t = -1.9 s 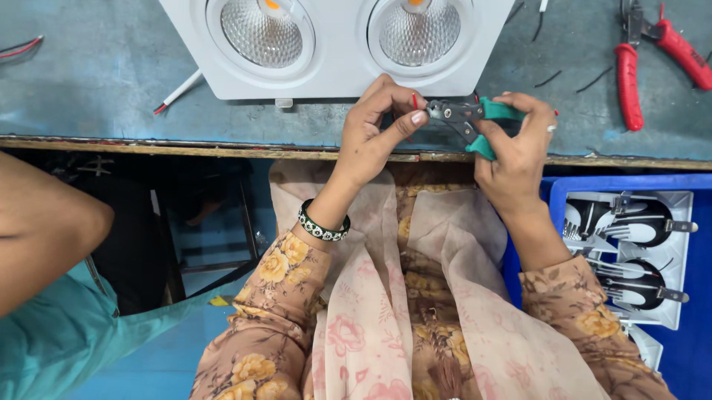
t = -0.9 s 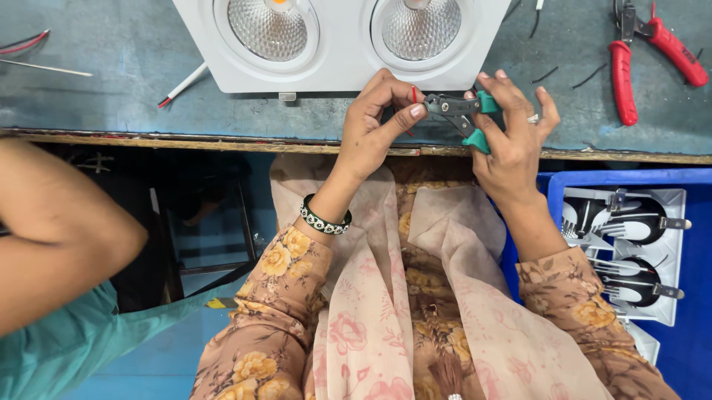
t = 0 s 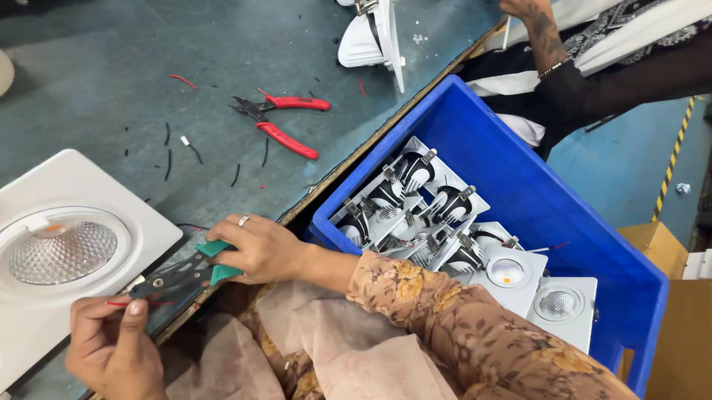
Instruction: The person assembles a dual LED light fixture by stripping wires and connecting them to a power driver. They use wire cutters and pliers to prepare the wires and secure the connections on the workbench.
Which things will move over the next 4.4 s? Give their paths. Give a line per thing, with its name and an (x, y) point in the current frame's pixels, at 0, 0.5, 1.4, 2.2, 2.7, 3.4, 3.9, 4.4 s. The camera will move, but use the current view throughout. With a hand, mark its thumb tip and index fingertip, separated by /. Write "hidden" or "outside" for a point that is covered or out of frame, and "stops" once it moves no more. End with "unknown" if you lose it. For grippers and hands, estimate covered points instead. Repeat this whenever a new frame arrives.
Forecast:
green-handled wire stripper: (195, 273) (240, 198) (226, 244) (217, 222) (188, 238) (187, 245) (188, 248) (183, 252)
left hand: (146, 303)/(137, 314) (130, 302)/(131, 304) (139, 311)/(138, 304) (133, 298)/(140, 289) (142, 300)/(146, 292) (145, 299)/(149, 290) (156, 297)/(156, 291) (148, 309)/(154, 305)
right hand: (223, 275)/(222, 259) (251, 199)/(235, 200) (213, 254)/(226, 243) (218, 227)/(209, 227) (217, 228)/(196, 230) (208, 237)/(191, 240) (211, 238)/(190, 242) (214, 239)/(185, 246)

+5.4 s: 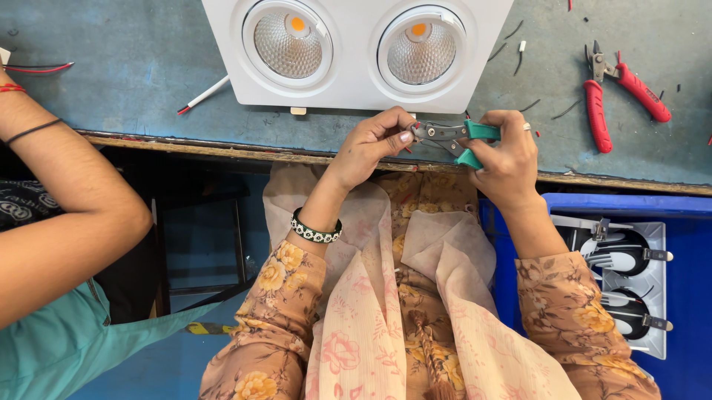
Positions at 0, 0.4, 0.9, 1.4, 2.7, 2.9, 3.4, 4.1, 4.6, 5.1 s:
green-handled wire stripper: (458, 138) (458, 138) (459, 144) (462, 146) (578, 108) (579, 108) (559, 110) (568, 102) (566, 100) (550, 108)
white dual LED light fixture: (355, 47) (355, 47) (355, 47) (355, 47) (355, 47) (355, 47) (367, 43) outside outside outside
left hand: (409, 136)/(416, 136) (409, 133)/(415, 132) (413, 135)/(418, 134) (417, 138)/(423, 136) (353, 121)/(351, 94) (195, 73)/(180, 54) (255, 10)/outside (298, 62)/(297, 35) (344, 168)/(362, 156) (437, 136)/(442, 129)
right hand: (470, 151)/(465, 142) (471, 153)/(470, 147) (444, 173)/(478, 160) (458, 169)/(472, 158) (583, 112)/(558, 148) (582, 116)/(558, 146) (549, 115)/(534, 145) (565, 109)/(547, 140) (560, 108)/(544, 143) (528, 118)/(508, 128)

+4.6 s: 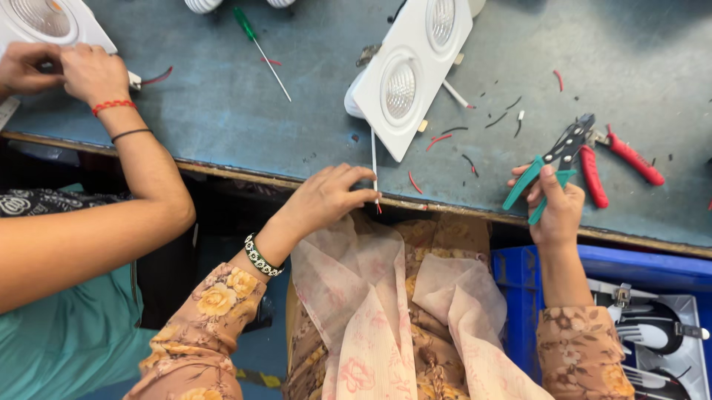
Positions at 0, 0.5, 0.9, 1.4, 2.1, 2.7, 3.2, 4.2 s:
green-handled wire stripper: (553, 162) (537, 168) (503, 179) (494, 181) (497, 170) (500, 178) (464, 183) (460, 184)
left hand: (359, 205)/(374, 196) (436, 183)/(439, 178) (449, 195)/(452, 188) (445, 196)/(445, 189) (441, 197)/(438, 191) (423, 179)/(422, 177) (415, 179)/(420, 175) (416, 176)/(418, 175)
right hand: (548, 168)/(536, 197) (518, 175)/(503, 183) (464, 197)/(467, 189) (453, 204)/(457, 190) (455, 194)/(456, 191) (477, 183)/(474, 174) (478, 197)/(464, 167) (470, 200)/(459, 165)

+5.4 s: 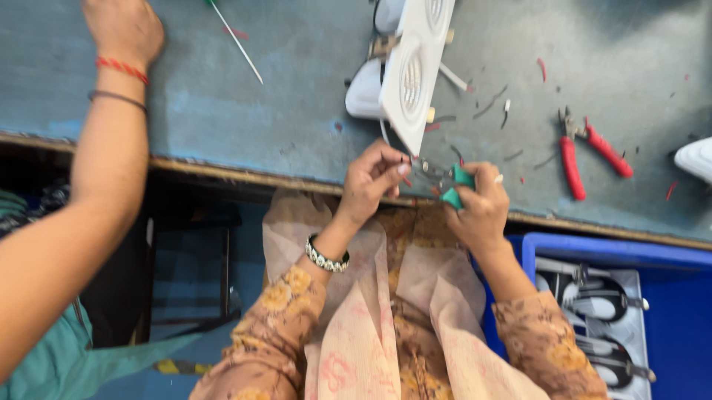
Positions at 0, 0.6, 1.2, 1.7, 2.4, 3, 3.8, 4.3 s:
green-handled wire stripper: (445, 180) (531, 169) (492, 155) (487, 161) (487, 155) (511, 197) (476, 187) (476, 196)
left hand: (405, 165)/(404, 165) (401, 164)/(402, 162) (421, 179)/(423, 176) (423, 187)/(427, 179) (420, 188)/(427, 187) (434, 178)/(442, 172) stops
right hand: (442, 190)/(453, 191) (529, 167)/(504, 175) (430, 186)/(433, 167) (433, 186)/(435, 188) (449, 172)/(443, 176) (501, 201)/(502, 188) (489, 209)/(490, 171) (465, 209)/(482, 206)

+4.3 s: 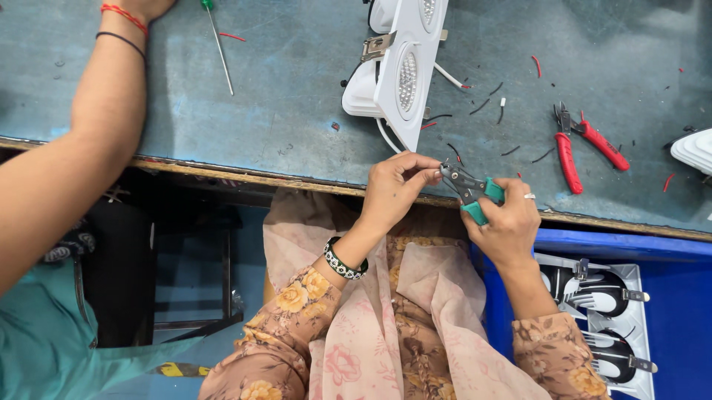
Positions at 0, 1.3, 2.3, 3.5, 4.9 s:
green-handled wire stripper: (472, 191) (476, 187) (541, 175) (538, 135) (538, 135)
left hand: (434, 172)/(438, 165) (438, 170)/(444, 164) (420, 174)/(422, 170) (426, 204)/(425, 194) (434, 207)/(433, 197)
right hand: (462, 205)/(478, 201) (464, 204)/(473, 206) (515, 183)/(511, 189) (477, 177)/(489, 163) (441, 203)/(440, 201)

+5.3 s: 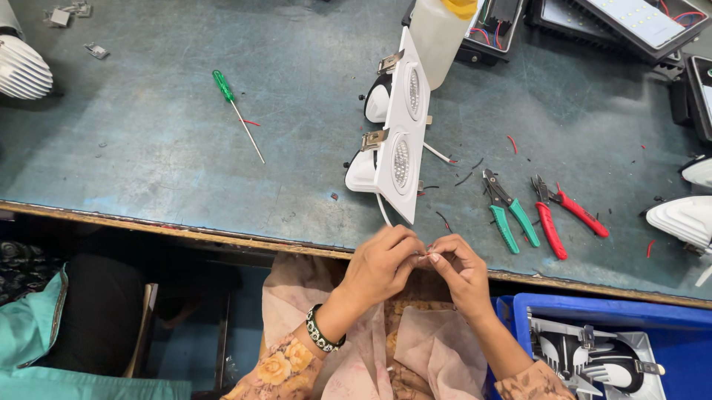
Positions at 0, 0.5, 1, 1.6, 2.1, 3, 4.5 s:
right hand: (434, 257)/(432, 256) (430, 257)/(430, 258) (423, 262)/(427, 250) (431, 261)/(427, 265) (426, 283)/(427, 277) (428, 267)/(425, 275) (435, 265)/(435, 282)

